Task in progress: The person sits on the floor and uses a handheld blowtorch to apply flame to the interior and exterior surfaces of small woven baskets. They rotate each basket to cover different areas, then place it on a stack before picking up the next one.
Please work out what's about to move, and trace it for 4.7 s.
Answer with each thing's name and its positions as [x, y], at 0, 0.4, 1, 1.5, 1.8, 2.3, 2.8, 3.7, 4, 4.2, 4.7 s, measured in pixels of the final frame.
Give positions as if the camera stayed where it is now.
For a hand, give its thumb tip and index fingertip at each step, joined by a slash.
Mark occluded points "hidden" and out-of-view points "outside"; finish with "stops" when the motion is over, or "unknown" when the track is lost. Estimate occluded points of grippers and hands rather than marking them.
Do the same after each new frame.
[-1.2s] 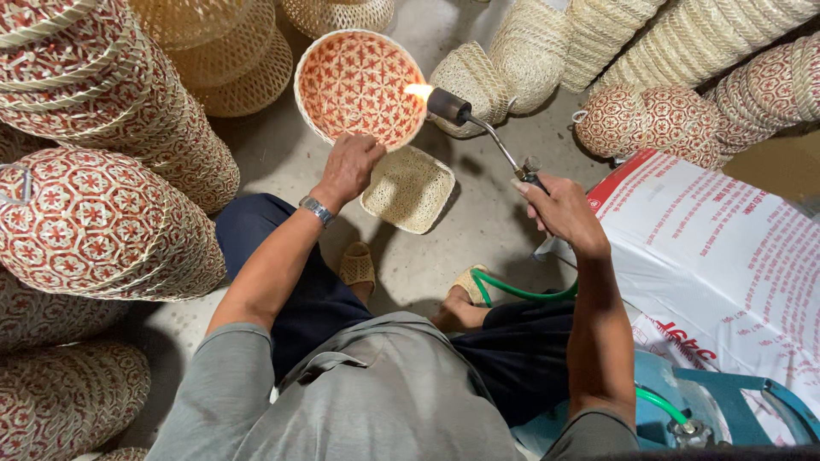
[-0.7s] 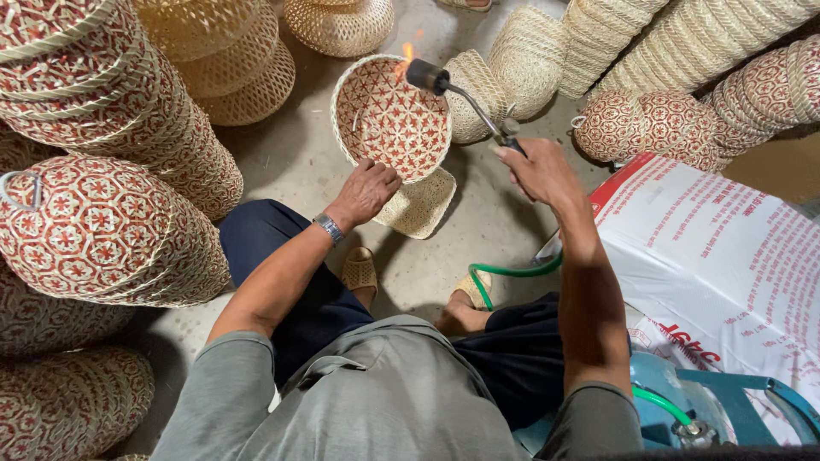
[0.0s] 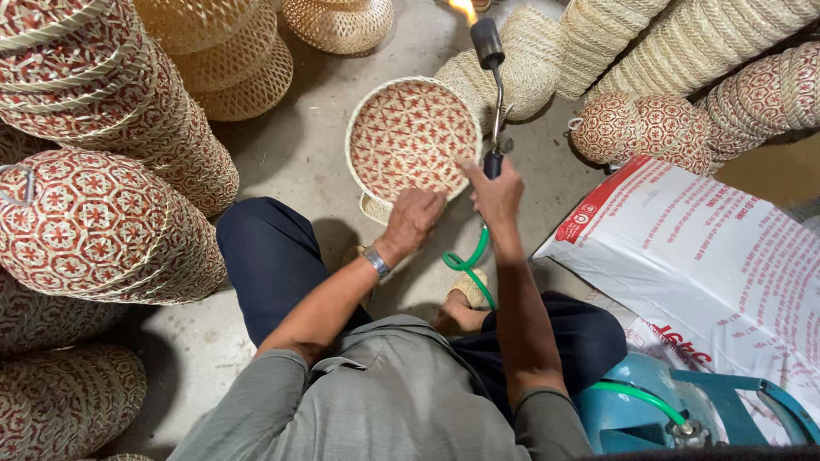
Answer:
round red-patterned woven basket: [413, 141] [432, 188] [399, 146] [387, 122] [367, 105] [327, 95] [333, 98] [349, 92] [356, 103] [362, 109] [390, 131]
blowtorch with green hose: [498, 100] [496, 102] [447, 153] [421, 165] [420, 162] [417, 168] [429, 171] [463, 152] [472, 140] [459, 148] [428, 132]
left hand: [432, 209]/[443, 194] [402, 163]/[379, 125] [359, 169]/[365, 166] [360, 164]/[356, 153] [350, 160]/[342, 145] [334, 151]/[314, 141] [337, 158]/[311, 146] [315, 126]/[314, 116] [317, 130]/[317, 117] [323, 136]/[322, 122] [353, 147]/[352, 139]
right hand: [466, 161]/[480, 176] [484, 171]/[504, 179] [457, 196]/[469, 198] [441, 202]/[450, 199] [434, 199]/[450, 197] [435, 212]/[449, 206] [446, 210]/[459, 208] [479, 194]/[492, 206] [486, 183]/[497, 199] [476, 191]/[486, 203] [444, 177]/[454, 170]

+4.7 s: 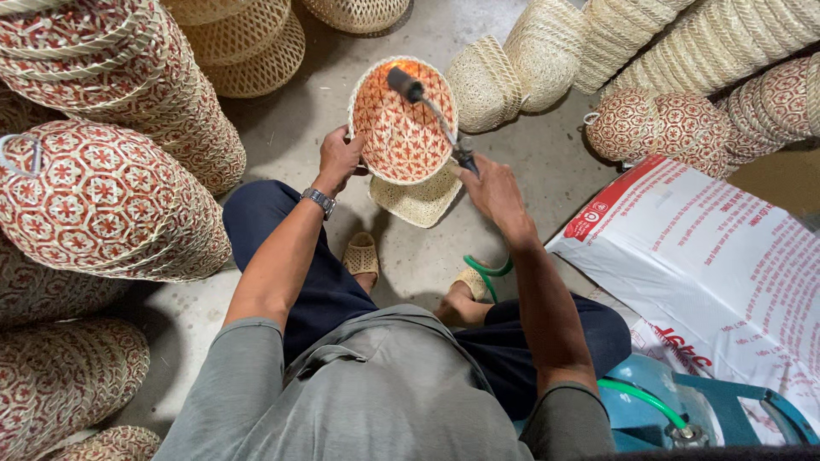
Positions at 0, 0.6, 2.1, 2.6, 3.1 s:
round red-patterned woven basket: [402, 119] [404, 130] [353, 97] [373, 107] [133, 129]
blowtorch with green hose: [442, 122] [451, 133] [484, 180] [501, 119] [557, 136]
left hand: [364, 134]/[362, 126] [358, 137]/[359, 101] [294, 98]/[311, 89] [346, 104]/[345, 111] [51, 203]/[30, 178]
right hand: [456, 169]/[466, 162] [472, 178]/[482, 170] [512, 223]/[521, 241] [517, 179]/[519, 198] [555, 183]/[556, 200]

